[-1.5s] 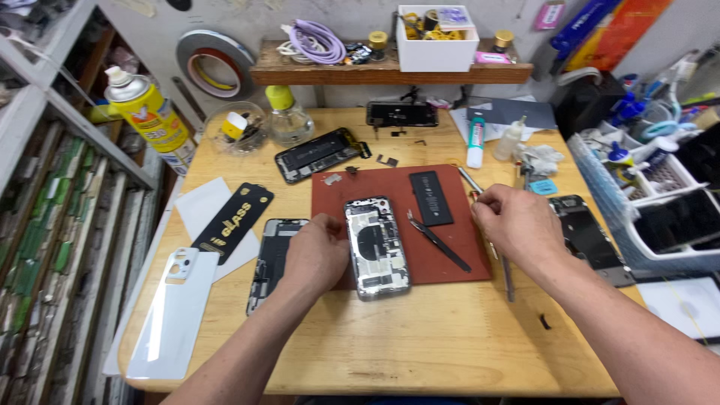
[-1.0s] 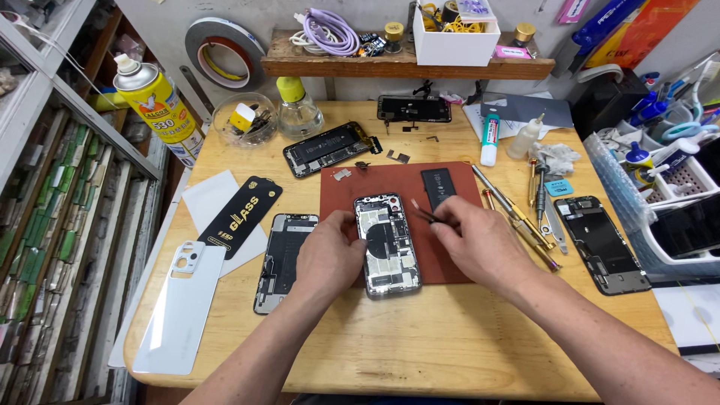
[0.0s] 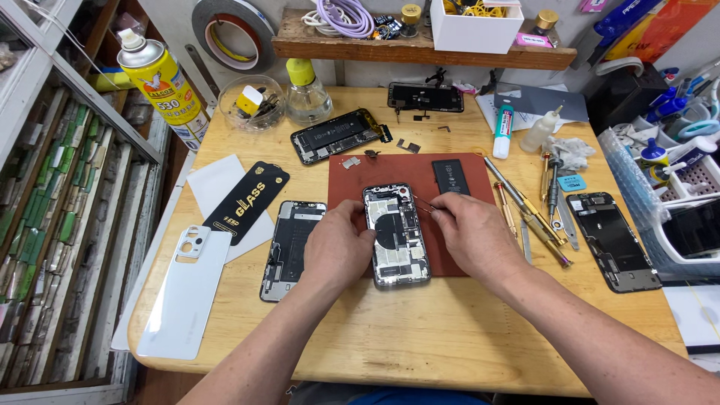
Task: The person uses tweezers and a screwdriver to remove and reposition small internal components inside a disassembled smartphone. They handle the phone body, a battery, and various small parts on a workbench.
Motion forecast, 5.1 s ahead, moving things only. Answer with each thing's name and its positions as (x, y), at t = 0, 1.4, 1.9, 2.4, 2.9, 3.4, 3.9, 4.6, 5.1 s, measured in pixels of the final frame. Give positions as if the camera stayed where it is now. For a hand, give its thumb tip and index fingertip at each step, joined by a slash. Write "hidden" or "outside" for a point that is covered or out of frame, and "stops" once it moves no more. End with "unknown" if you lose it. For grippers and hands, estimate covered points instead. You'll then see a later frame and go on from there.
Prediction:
black tweezers: (428, 206) (426, 216) (427, 216) (429, 216) (428, 220) (433, 218) (430, 217) (425, 221) (423, 212)
left hand: (372, 235)/(360, 210) (392, 190)/(388, 191) (393, 193)/(390, 193) (391, 199)/(387, 198) (390, 199)/(385, 199) (388, 197)/(385, 199) (400, 210)/(386, 199) (392, 198)/(388, 195) (394, 202)/(390, 199)
right hand: (434, 211)/(435, 205) (429, 224)/(426, 209) (428, 224)/(425, 210) (434, 226)/(429, 208) (432, 230)/(427, 215) (441, 229)/(437, 214) (438, 230)/(434, 215) (425, 228)/(422, 212) (429, 221)/(425, 208)

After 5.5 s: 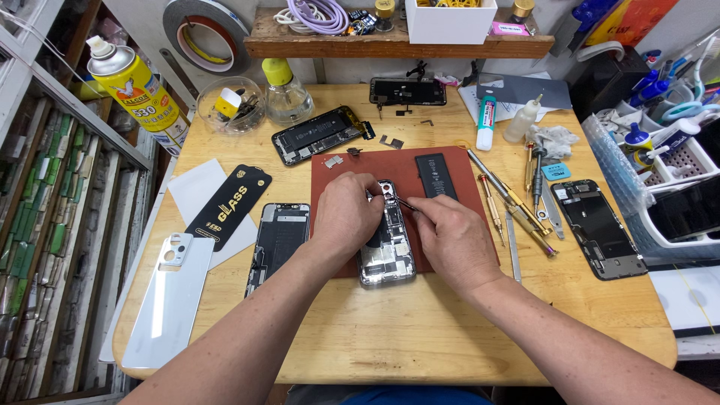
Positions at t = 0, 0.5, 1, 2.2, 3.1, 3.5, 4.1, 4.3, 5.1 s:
black tweezers: (407, 205) (407, 209) (410, 213) (424, 232) (421, 230) (419, 223) (417, 214) (416, 213) (433, 217)
left hand: (379, 199)/(375, 196) (388, 208)/(389, 198) (385, 203)/(390, 200) (383, 209)/(383, 203) (388, 205)/(384, 198) (381, 204)/(382, 198) (373, 199)/(374, 198) (373, 199)/(372, 199) (349, 240)/(341, 242)
right hand: (418, 216)/(410, 203) (419, 226)/(409, 208) (422, 224)/(415, 210) (405, 244)/(417, 229) (405, 242)/(416, 231) (418, 231)/(417, 212) (419, 224)/(415, 211) (417, 222)/(416, 203) (433, 225)/(442, 212)

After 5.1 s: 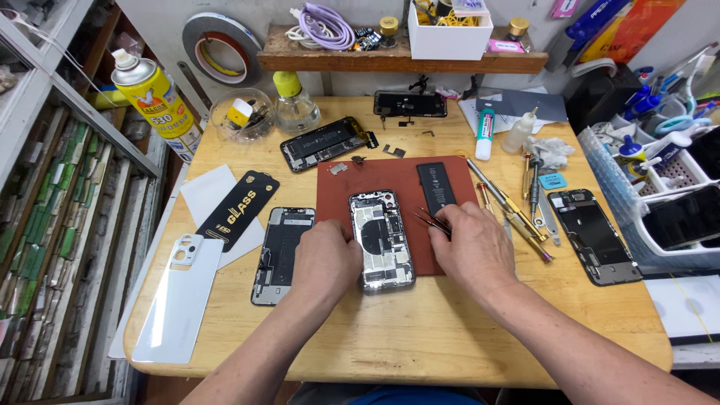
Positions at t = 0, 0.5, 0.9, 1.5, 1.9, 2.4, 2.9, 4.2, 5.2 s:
open phone body with round black charging coil: (381, 241) (383, 236) (370, 203) (357, 194) (367, 197) (377, 196) (380, 210) (393, 238) (391, 237)
black tweezers: (433, 222) (439, 226) (443, 229) (450, 235) stops
left hand: (353, 244)/(346, 246) (356, 243)/(352, 242) (316, 171)/(371, 180) (301, 141)/(395, 153) (318, 143)/(406, 171) (322, 139)/(417, 165) (328, 154)/(422, 177) (397, 198)/(405, 194) (376, 196)/(393, 192)
right hand: (433, 230)/(443, 218) (411, 242)/(412, 240) (407, 216)/(402, 210) (396, 168)/(382, 137) (402, 169)/(397, 152) (412, 159)/(414, 144) (412, 166)/(408, 156) (412, 179)/(409, 183) (393, 200)/(398, 161)

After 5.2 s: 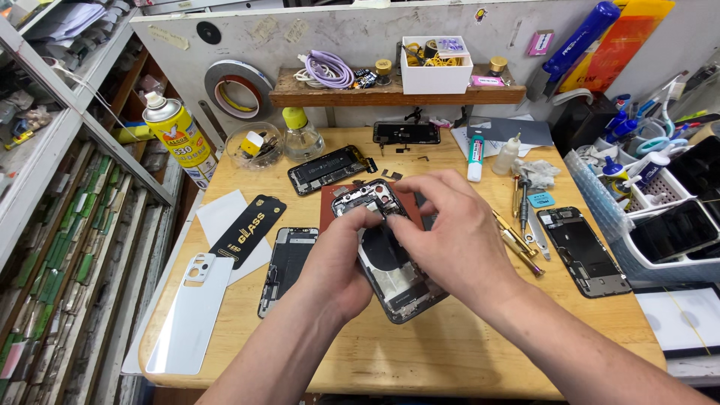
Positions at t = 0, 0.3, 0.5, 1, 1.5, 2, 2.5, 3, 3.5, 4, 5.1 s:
open phone body with round black charging coil: (389, 251) (391, 252) (392, 252) (369, 260) (378, 263) stops
slim rose-gold screwdriver: hidden hidden hidden (483, 234) (483, 234) (483, 234) (475, 217) (485, 196) (472, 254) stops
gold precision screwdriver: (515, 236) (515, 236) (515, 236) (515, 236) (515, 236) (515, 236) (515, 236) (515, 236) (515, 236) (515, 236) (428, 192)
left hand: (376, 216)/(392, 212) (388, 217)/(396, 213) (390, 212)/(394, 209) (363, 247)/(364, 236) (355, 254)/(356, 235) (354, 251)/(347, 230) (359, 249)/(351, 235) stops
right hand: (390, 217)/(393, 184) (407, 209)/(400, 191) (414, 210)/(405, 195) (508, 215)/(506, 209) (512, 241)/(520, 237) (504, 247)/(507, 243) (482, 235)/(491, 231) (489, 201)/(490, 199) (508, 219)/(515, 217) (516, 238)/(519, 233) (437, 183)/(437, 170)

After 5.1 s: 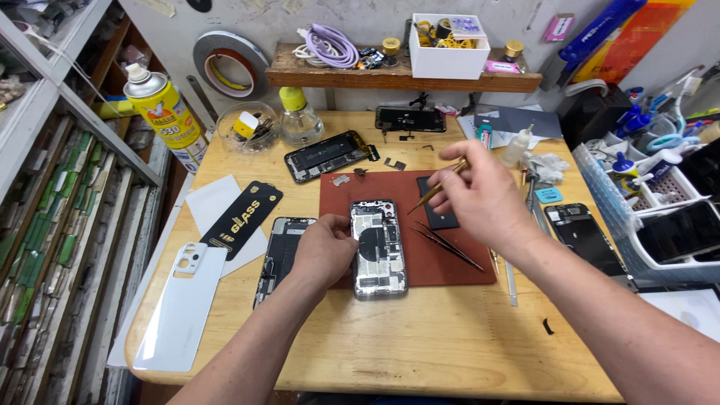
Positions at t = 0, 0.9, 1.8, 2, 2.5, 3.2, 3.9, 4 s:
gold precision screwdriver: (441, 186) (389, 202) (394, 206) (392, 205) (397, 205) (402, 196) (417, 186) (417, 188)
right hand: (444, 173)/(444, 158) (395, 201)/(387, 197) (391, 188)/(400, 185) (397, 197)/(385, 182) (397, 188)/(387, 184) (403, 189)/(391, 178) (412, 191)/(400, 174) (413, 192)/(403, 175)

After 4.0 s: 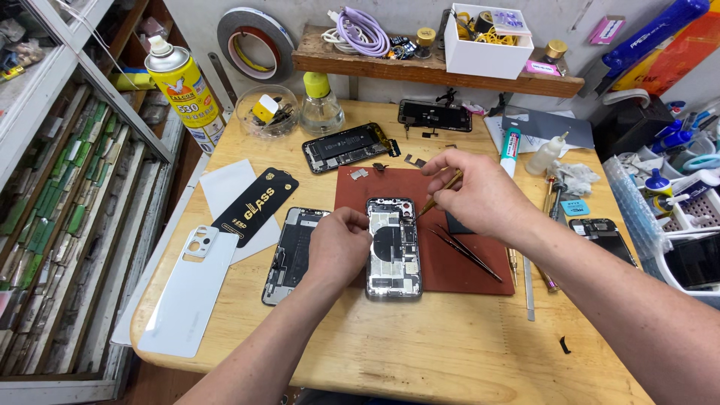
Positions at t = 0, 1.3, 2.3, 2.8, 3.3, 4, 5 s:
black tweezers: (467, 252) (467, 252) (467, 252) (467, 252) (467, 252) (467, 252) (440, 235)
gold precision screwdriver: (443, 191) (500, 188) (600, 232) (588, 253) (580, 262) hidden (586, 288)
left hand: (364, 234)/(364, 226) (350, 187)/(344, 185) (352, 188)/(346, 179) (365, 244)/(360, 246) (367, 247)/(355, 241) (377, 237)/(382, 238) (379, 241)/(377, 219)
right hand: (437, 195)/(426, 176) (502, 183)/(502, 178) (606, 229)/(612, 237) (591, 255)/(600, 256) (573, 273)/(575, 270) (515, 257)/(519, 249) (438, 243)/(440, 230)

